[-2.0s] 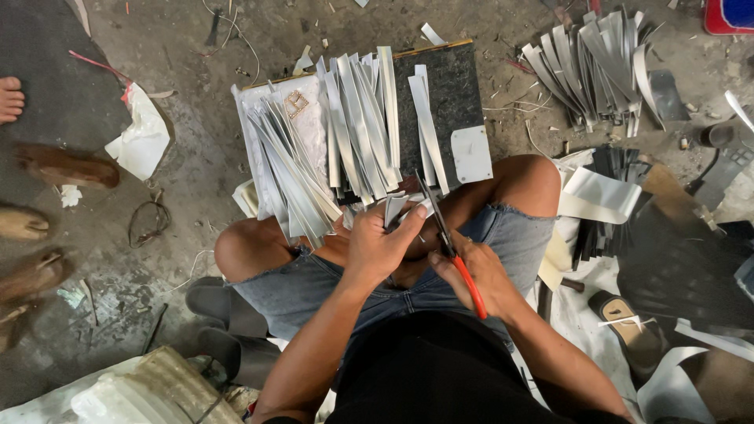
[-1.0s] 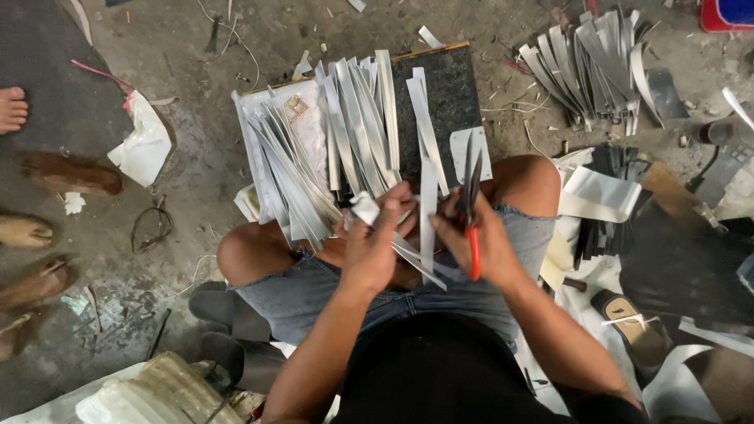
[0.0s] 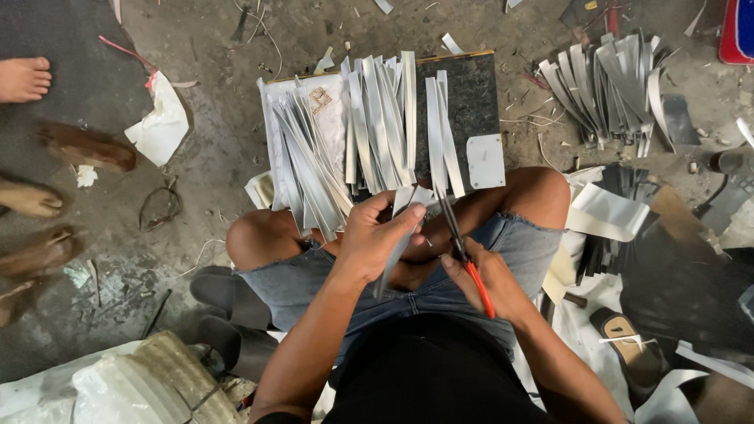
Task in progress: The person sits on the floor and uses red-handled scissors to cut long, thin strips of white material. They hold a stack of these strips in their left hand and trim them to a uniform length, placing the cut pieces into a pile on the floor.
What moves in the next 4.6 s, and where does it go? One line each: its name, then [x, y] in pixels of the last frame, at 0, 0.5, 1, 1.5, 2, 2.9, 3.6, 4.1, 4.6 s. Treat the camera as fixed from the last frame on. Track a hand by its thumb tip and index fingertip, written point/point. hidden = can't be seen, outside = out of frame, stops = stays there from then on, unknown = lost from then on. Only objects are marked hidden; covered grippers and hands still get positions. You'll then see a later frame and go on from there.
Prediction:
red-handled scissors: [462, 252] [460, 250] [462, 257] [472, 264] [500, 169] [457, 253] [464, 261] [503, 164] [503, 224]
small bunch of white strips: [398, 233] [401, 233] [405, 237] [417, 245] [389, 237] [412, 230] [419, 241] [458, 143] [458, 143]
single white strip: hidden hidden hidden hidden [453, 173] [455, 142] stops
left hand: [418, 209]/[422, 202] [435, 220]/[436, 222] [439, 223]/[439, 229] [443, 229]/[447, 234] [388, 197]/[410, 188] [433, 223]/[432, 223] [427, 231]/[435, 226] [321, 151]/[289, 128] [301, 142]/[305, 146]
right hand: [444, 260]/[458, 263] [443, 262]/[458, 255] [447, 266]/[457, 262] [454, 272]/[461, 269] [466, 180]/[485, 175] [440, 263]/[451, 257] [441, 275]/[445, 263] [480, 171]/[499, 168] [475, 226]/[481, 220]

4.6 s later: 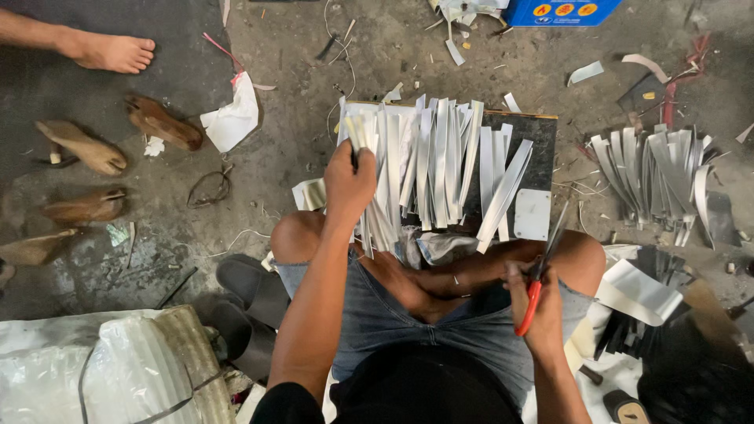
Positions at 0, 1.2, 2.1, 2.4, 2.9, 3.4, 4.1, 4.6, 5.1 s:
red-handled scissors: [540, 273] [493, 295] [498, 295] [511, 311] [533, 281] [533, 203] [495, 290] [494, 288] [491, 304]
bunch of white strips: [365, 177] [453, 250] [465, 254] [487, 265] [474, 269] [430, 265] [444, 256] [451, 255] [453, 268]
single white strip: hidden hidden hidden hidden [506, 260] [502, 171] stops
left hand: [365, 154]/[366, 159] [479, 245]/[475, 238] [487, 253]/[480, 260] [507, 267]/[496, 274] [492, 248]/[495, 236] [441, 233]/[448, 219] [468, 242]/[468, 228] [478, 248]/[478, 248] [477, 265]/[478, 270]
right hand: [511, 269]/[517, 264] [475, 296]/[477, 291] [480, 301]/[485, 295] [492, 316]/[499, 316] [494, 270]/[511, 270] [516, 196]/[534, 202] [475, 292]/[478, 281] [474, 291]/[478, 277] [477, 310]/[478, 304]

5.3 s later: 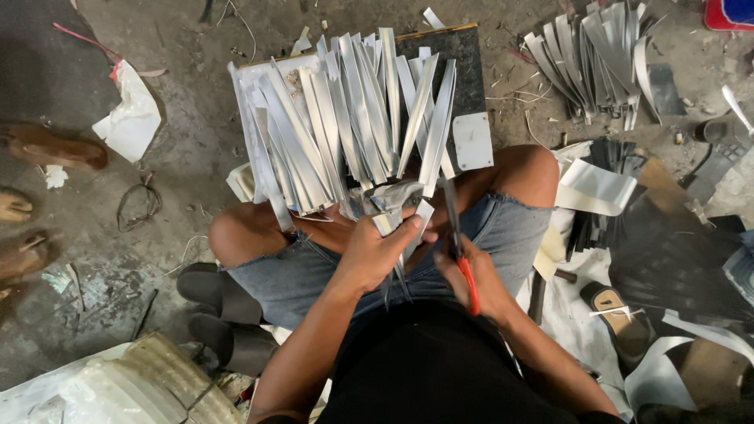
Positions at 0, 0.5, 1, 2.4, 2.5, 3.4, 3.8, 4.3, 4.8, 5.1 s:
red-handled scissors: [459, 250] [484, 142] [471, 217] [457, 247] [455, 245] [477, 264] [494, 254] [469, 246] [458, 236] [460, 239]
bunch of white strips: [396, 241] [376, 267] [394, 242] [398, 219] [399, 221] [413, 234] [395, 189] [401, 215] [404, 211] [408, 213]
left hand: [417, 221]/[427, 213] [381, 203]/[396, 206] [398, 222]/[408, 211] [421, 213]/[417, 208] [423, 219]/[418, 217] [446, 217]/[445, 226] [404, 151]/[399, 117] [418, 197]/[424, 189] [433, 202]/[431, 208] [435, 205]/[433, 208]
right hand: [439, 257]/[442, 252] [446, 156]/[465, 150] [445, 220]/[459, 219] [437, 255]/[447, 252] [438, 256]/[449, 253] [459, 269]/[465, 273] [477, 258]/[479, 260] [452, 253]/[461, 253] [439, 244]/[450, 237] [441, 248]/[445, 234]

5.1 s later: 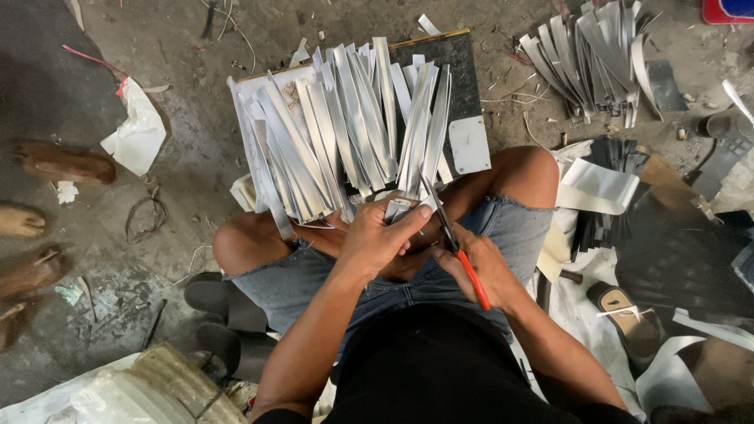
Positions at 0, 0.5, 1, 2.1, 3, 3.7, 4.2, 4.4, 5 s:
red-handled scissors: [455, 243] [463, 257] [457, 213] [448, 241] [456, 262] [442, 194] [467, 124] [482, 91] [461, 190]
bunch of white strips: [401, 218] [408, 232] [394, 250] [381, 214] [400, 231] [385, 228] [371, 219] [373, 230] [399, 236]
left hand: [426, 209]/[426, 212] [434, 225]/[436, 231] [399, 208]/[411, 201] [399, 210]/[403, 206] [424, 229]/[425, 232] [394, 199]/[397, 183] [383, 186]/[390, 174] [371, 203]/[380, 166] [419, 221]/[415, 183]
right hand: [436, 252]/[439, 237] [448, 264]/[455, 265] [417, 228]/[433, 214] [430, 251]/[436, 242] [444, 272]/[448, 268] [410, 212]/[422, 195] [426, 143]/[440, 126] [459, 107]/[476, 101] [421, 197]/[439, 182]

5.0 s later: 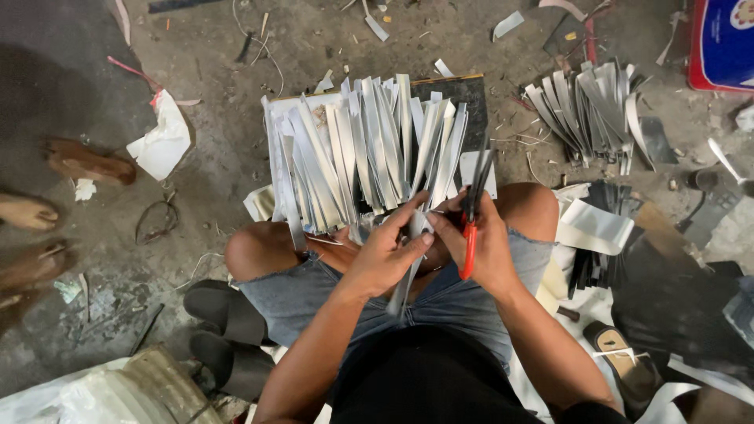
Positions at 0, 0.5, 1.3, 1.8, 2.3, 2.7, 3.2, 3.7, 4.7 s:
red-handled scissors: [472, 214] [466, 256] [459, 277] [473, 285] [488, 279] [471, 256] [530, 217] [500, 233] [465, 260]
bunch of white strips: [410, 253] [397, 225] [410, 235] [426, 239] [404, 214] [418, 204] [412, 206] [421, 207] [427, 225]
left hand: [430, 240]/[428, 205] [415, 221]/[413, 212] [434, 239]/[431, 237] [454, 229]/[451, 228] [408, 188]/[425, 164] [426, 200]/[429, 192] [371, 187]/[348, 162] [426, 214]/[439, 206] [439, 227]/[439, 225]
right hand: [433, 218]/[452, 205] [444, 260]/[447, 264] [442, 283]/[446, 276] [460, 292]/[463, 294] [470, 281]/[476, 291] [453, 263]/[460, 261] [481, 230]/[494, 222] [471, 227]/[469, 237] [446, 270]/[452, 262]

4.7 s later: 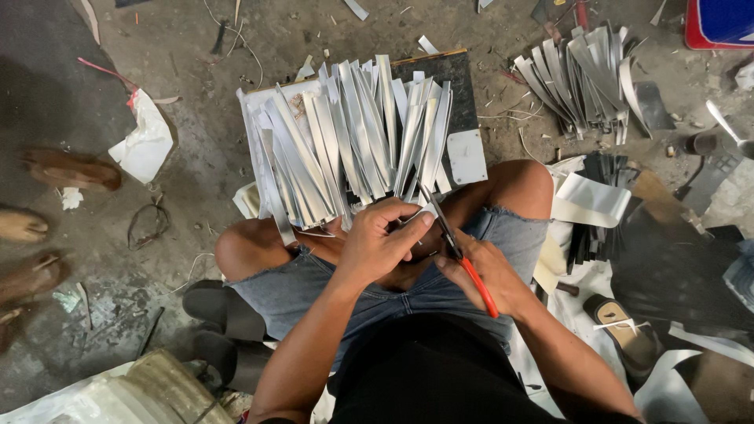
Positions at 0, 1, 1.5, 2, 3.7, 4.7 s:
red-handled scissors: [457, 251] [519, 266] [489, 266] [492, 270] [462, 198] [470, 265]
bunch of white strips: [416, 218] [421, 137] hidden hidden hidden hidden
large bunch of white strips: [296, 159] [296, 159] [289, 176] [278, 169] [365, 277] [402, 247]
left hand: [428, 219]/[429, 217] [418, 126]/[404, 102] [321, 147]/[262, 132] [278, 145]/[261, 125] [383, 267]/[380, 231] [440, 228]/[429, 235]
right hand: [438, 262]/[445, 253] [500, 267]/[502, 270] [476, 270]/[486, 279] [477, 271]/[489, 282] [442, 228]/[445, 216] [450, 274]/[456, 266]

